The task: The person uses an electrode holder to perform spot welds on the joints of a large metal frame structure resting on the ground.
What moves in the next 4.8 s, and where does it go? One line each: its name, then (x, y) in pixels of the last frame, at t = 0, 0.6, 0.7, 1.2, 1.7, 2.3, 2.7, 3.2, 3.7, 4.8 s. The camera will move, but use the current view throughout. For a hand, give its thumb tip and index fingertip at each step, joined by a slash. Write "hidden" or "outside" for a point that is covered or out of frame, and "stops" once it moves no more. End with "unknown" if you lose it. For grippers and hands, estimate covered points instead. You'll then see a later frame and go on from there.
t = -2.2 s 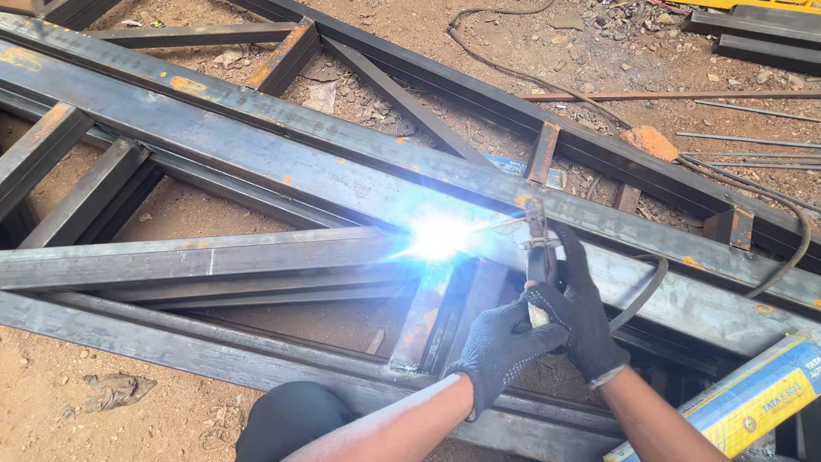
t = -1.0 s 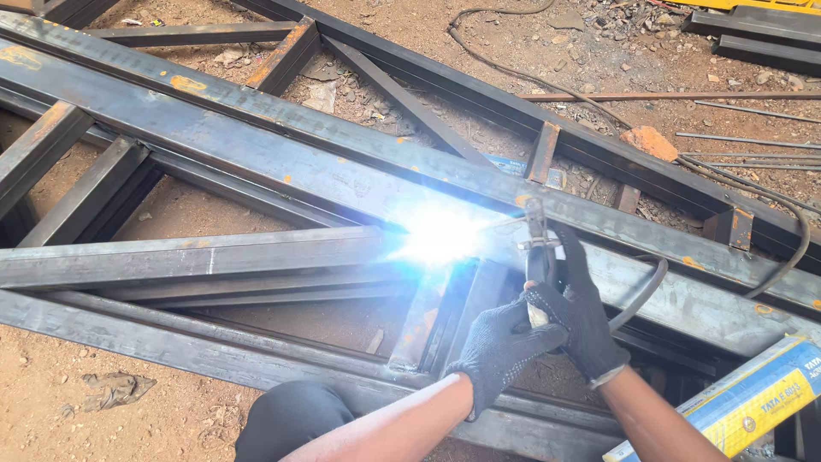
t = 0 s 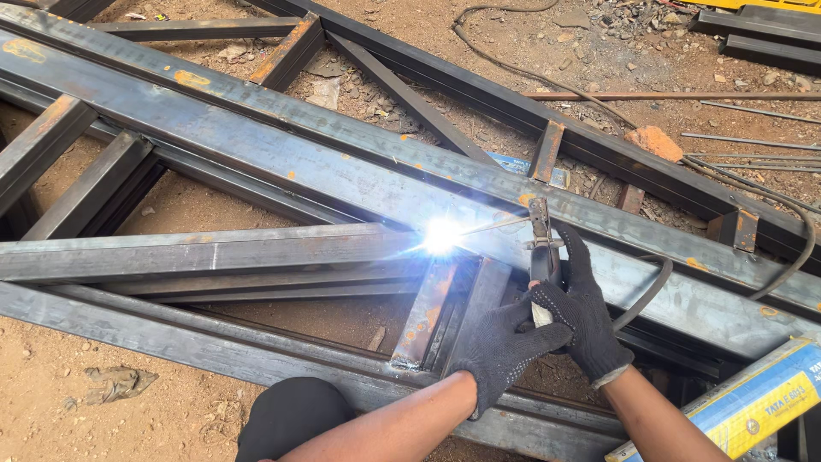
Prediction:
welding electrode holder with rod: (543, 262) (544, 262) (543, 263) (541, 263) (570, 273) (535, 264) stops
left hand: (567, 334)/(563, 315) (564, 336)/(559, 317) (564, 335)/(560, 318) (567, 332)/(561, 314) (542, 283)/(517, 248) (519, 285)/(534, 289) stops
right hand: (530, 288)/(561, 228) (530, 286)/(565, 228) (529, 286)/(564, 226) (525, 284)/(560, 227) (602, 255)/(595, 246) (519, 281)/(561, 227) (521, 280)/(561, 227) (522, 282)/(559, 229) (521, 281)/(563, 229) (520, 285)/(555, 234)

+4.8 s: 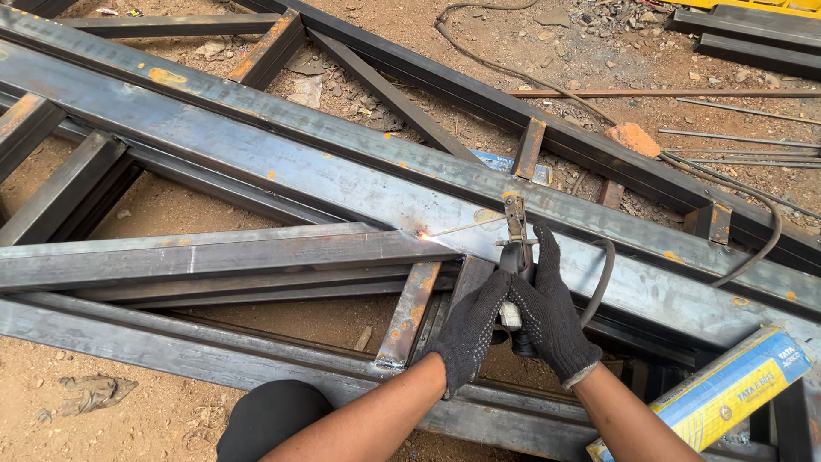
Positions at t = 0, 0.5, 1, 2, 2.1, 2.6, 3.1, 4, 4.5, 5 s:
right hand: (504, 281)/(538, 231) (503, 276)/(542, 226) (497, 273)/(535, 217) (495, 272)/(535, 217) (492, 272)/(535, 221) (486, 282)/(485, 263) (494, 271)/(540, 220) (494, 273)/(532, 222) (499, 276)/(540, 225) (493, 274)/(533, 221)

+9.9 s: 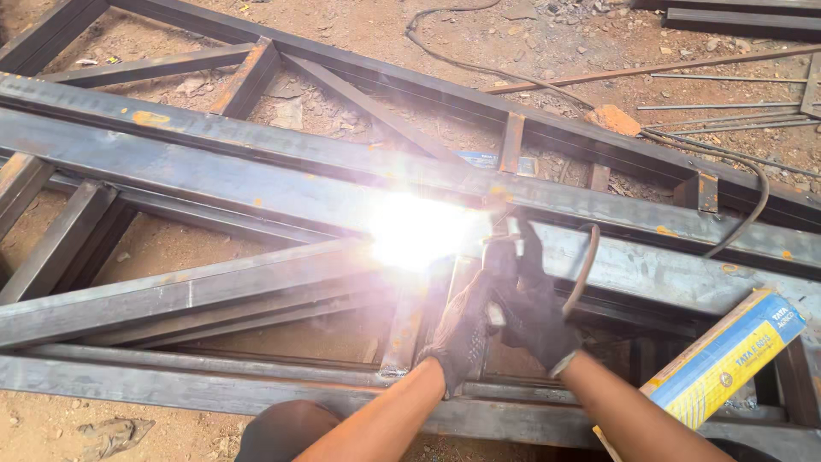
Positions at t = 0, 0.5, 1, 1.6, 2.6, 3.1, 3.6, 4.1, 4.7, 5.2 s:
left hand: (483, 278)/(506, 291) (482, 276)/(504, 289) (480, 274)/(503, 286) (482, 276)/(504, 289) (480, 275)/(502, 288) (484, 276)/(506, 286) (474, 277)/(496, 288) (472, 279)/(491, 284) (472, 280)/(493, 291) (471, 283)/(488, 293)
right hand: (483, 275)/(518, 211) (487, 275)/(515, 220) (481, 275)/(513, 220) (484, 272)/(515, 218) (485, 274)/(515, 220) (490, 274)/(519, 219) (481, 278)/(512, 225) (474, 280)/(510, 228) (478, 281)/(513, 225) (472, 280)/(506, 225)

